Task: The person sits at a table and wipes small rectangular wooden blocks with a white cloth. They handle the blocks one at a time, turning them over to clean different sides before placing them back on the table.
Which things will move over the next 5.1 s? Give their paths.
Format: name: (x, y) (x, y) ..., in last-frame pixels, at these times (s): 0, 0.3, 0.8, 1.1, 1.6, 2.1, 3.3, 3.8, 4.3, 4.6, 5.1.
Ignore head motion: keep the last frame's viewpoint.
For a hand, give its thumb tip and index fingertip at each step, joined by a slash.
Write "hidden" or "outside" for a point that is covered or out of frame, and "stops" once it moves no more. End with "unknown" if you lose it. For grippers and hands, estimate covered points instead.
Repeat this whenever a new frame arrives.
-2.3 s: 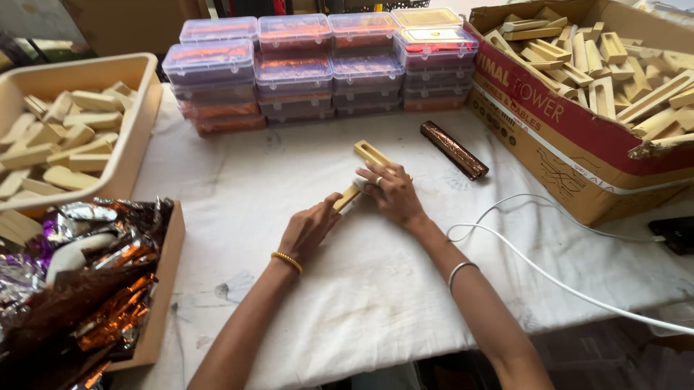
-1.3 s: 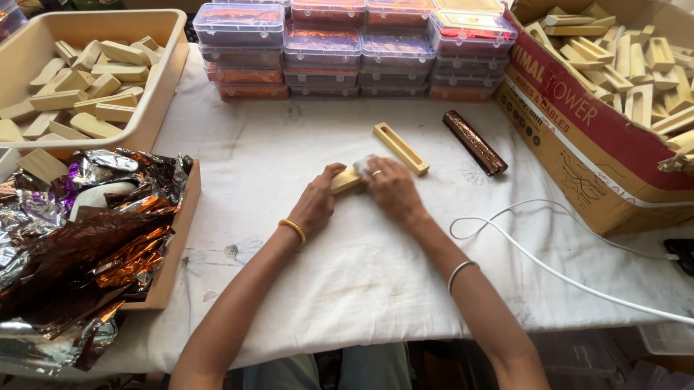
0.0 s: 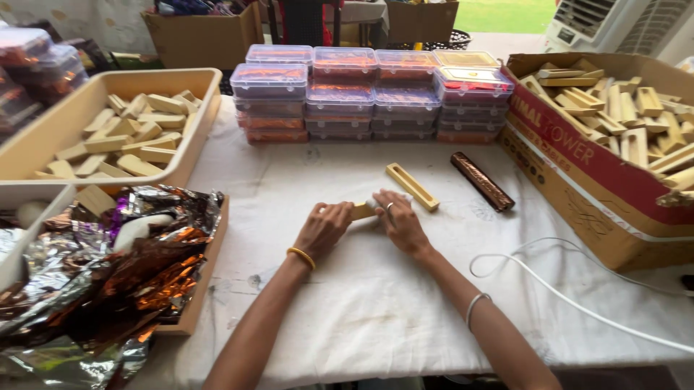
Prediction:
slotted wooden block: (367, 209) (369, 207) (381, 205) (378, 204) (367, 207) (368, 209) (377, 204) (374, 203) (368, 200) (369, 198) (370, 206)
small white cloth: (374, 204) (375, 205) (359, 209) (391, 195) (364, 203) (362, 209) (397, 205) (351, 196) (348, 201) (356, 198) (346, 209)
left hand: (347, 218)/(347, 204) (353, 216)/(353, 203) (357, 222)/(361, 201) (358, 218)/(355, 199) (360, 215)/(349, 198) (365, 216)/(351, 191) (365, 217)/(359, 197) (354, 209)/(343, 193) (346, 214)/(341, 200) (350, 218)/(347, 196) (342, 224)/(322, 191)
right hand: (377, 210)/(373, 195) (377, 210)/(371, 193) (364, 214)/(358, 199) (396, 197)/(389, 187) (370, 209)/(362, 196) (370, 215)/(362, 201) (399, 213)/(397, 202) (366, 209)/(353, 189) (362, 211)/(353, 196) (356, 215)/(344, 205) (355, 215)/(346, 197)

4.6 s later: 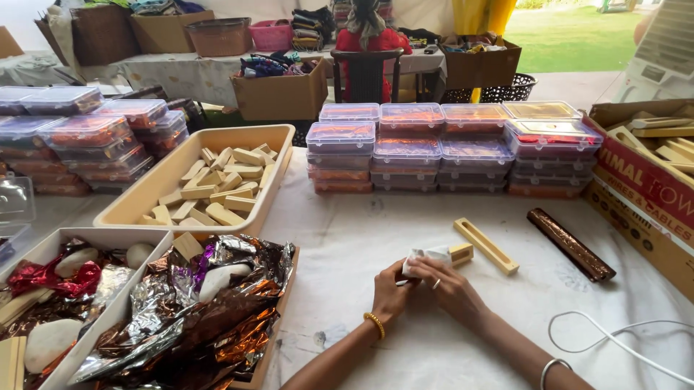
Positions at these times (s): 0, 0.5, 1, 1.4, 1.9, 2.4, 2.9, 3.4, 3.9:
small white cloth: (425, 260) (414, 270) (440, 259) (418, 276) (445, 265) (445, 258) (445, 268) (435, 278) (416, 280)
left hand: (418, 280)/(414, 257) (408, 285)/(388, 249) (414, 282)/(401, 254) (410, 288)/(409, 254) (417, 283)/(408, 257) (419, 276)/(415, 264) (417, 285)/(417, 269) (414, 286)/(402, 253) (418, 283)/(397, 255)
right hand: (425, 278)/(412, 266) (423, 277)/(415, 258) (453, 264)/(446, 243) (426, 284)/(420, 261) (459, 272)/(446, 248) (453, 262)/(448, 247) (458, 268)/(445, 250) (432, 275)/(433, 246) (435, 278)/(424, 268)

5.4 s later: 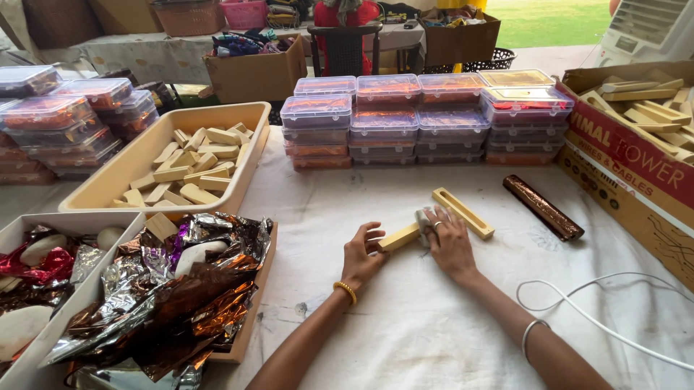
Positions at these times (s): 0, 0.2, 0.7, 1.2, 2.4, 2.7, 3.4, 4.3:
small white cloth: (424, 225) (407, 226) (421, 232) (403, 252) (398, 248) (430, 230) (419, 232) (433, 231)
left hand: (390, 253)/(381, 225) (386, 251)/(383, 237) (395, 255)/(395, 241) (401, 267)/(394, 230) (391, 259)/(391, 227) (393, 252)/(389, 226) (397, 252)/(393, 227) (384, 247)/(384, 227)
right hand: (428, 230)/(427, 210) (414, 236)/(405, 217) (425, 225)/(428, 221) (401, 251)/(402, 240) (396, 255)/(395, 245) (430, 229)/(437, 227) (425, 229)/(423, 224) (435, 235)/(433, 218)

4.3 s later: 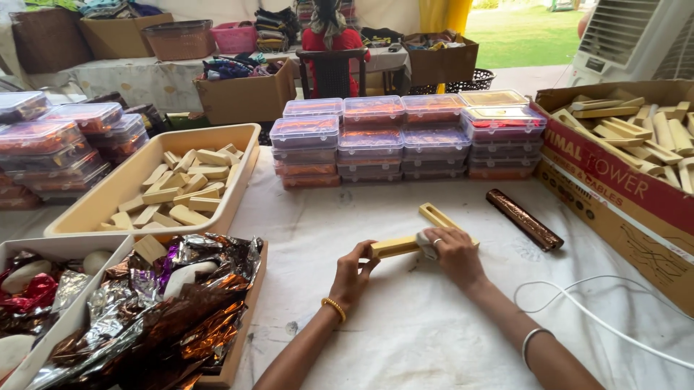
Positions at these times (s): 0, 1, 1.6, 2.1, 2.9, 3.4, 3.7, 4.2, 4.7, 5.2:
slotted wooden block: (400, 246) (416, 251) (415, 252) (403, 249) (420, 251) (409, 254) (414, 253) (414, 250) (420, 257) (415, 254)
small white cloth: (426, 244) (400, 258) (398, 257) (421, 248) (394, 263) (432, 248) (393, 262) (439, 237) (447, 239) (447, 243)
left hand: (378, 261)/(377, 240) (398, 276)/(393, 257) (394, 266)/(390, 256) (383, 258)/(380, 244) (396, 274)/(392, 245) (387, 271)/(382, 250) (384, 271)/(386, 249) (395, 267)/(397, 254) (406, 273)/(404, 251) (397, 267)/(395, 245)
right hand: (428, 248)/(425, 231) (400, 267)/(395, 246) (395, 267)/(392, 245) (432, 253)/(419, 232) (400, 269)/(395, 247) (436, 244)/(435, 229) (398, 274)/(387, 252) (447, 229)/(435, 234) (457, 225)/(443, 228) (457, 227)/(440, 228)

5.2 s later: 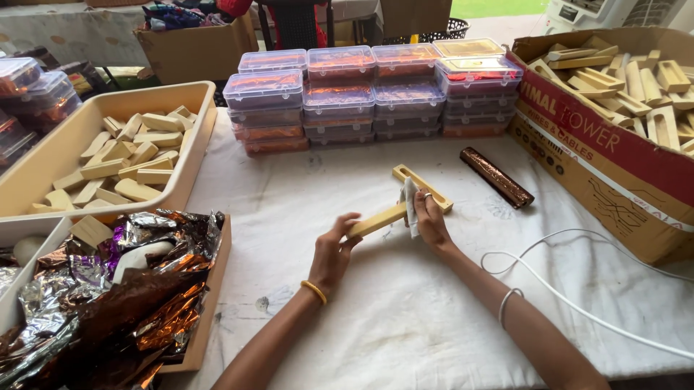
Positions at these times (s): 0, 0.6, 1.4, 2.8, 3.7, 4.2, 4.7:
slotted wooden block: (377, 221) (376, 224) (358, 222) (375, 222) (362, 205) (361, 212) (364, 221)
small white cloth: (410, 207) (407, 207) (369, 224) (382, 225) (365, 243) (382, 213) (390, 214)
left hand: (360, 236)/(357, 213) (359, 237)/(352, 214) (349, 228)/(345, 205) (378, 245)/(363, 206) (357, 231)/(353, 214) (359, 232)/(353, 215) (363, 232)/(364, 224)
right hand: (419, 191)/(403, 192) (413, 195)/(401, 196) (368, 231)/(369, 215) (367, 231)/(370, 212) (375, 219)/(375, 209) (399, 207)/(393, 198) (398, 206)/(395, 196)

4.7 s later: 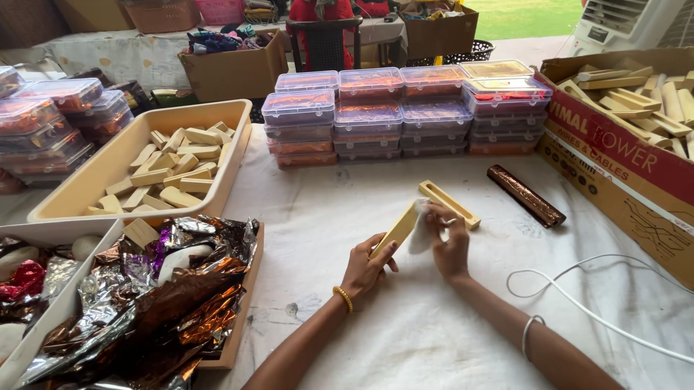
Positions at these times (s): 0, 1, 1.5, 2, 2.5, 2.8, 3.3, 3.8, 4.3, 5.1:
slotted wooden block: (396, 232) (395, 233) (416, 249) (415, 248) (407, 241) (414, 247) (403, 239) stops
small white cloth: (422, 226) (415, 218) (439, 230) (434, 225) (437, 224) (430, 230) (424, 224) (422, 222) (426, 225) (395, 239)
left hand: (395, 243)/(395, 235) (395, 242)/(393, 236) (414, 258)/(410, 246) (415, 260)/(408, 247) (399, 241)/(407, 241) (404, 260)/(405, 241) (400, 251)/(395, 234) (397, 251)/(392, 235) (396, 255)/(383, 234) (389, 257)/(385, 237)
right hand: (430, 219)/(428, 209) (411, 225)/(411, 197) (443, 206)/(425, 219) (438, 213)/(426, 218) (449, 216)/(436, 207) (438, 219)/(431, 212) (428, 223)/(425, 205) (427, 228)/(421, 211) (432, 233)/(424, 208) (406, 246)/(390, 239)

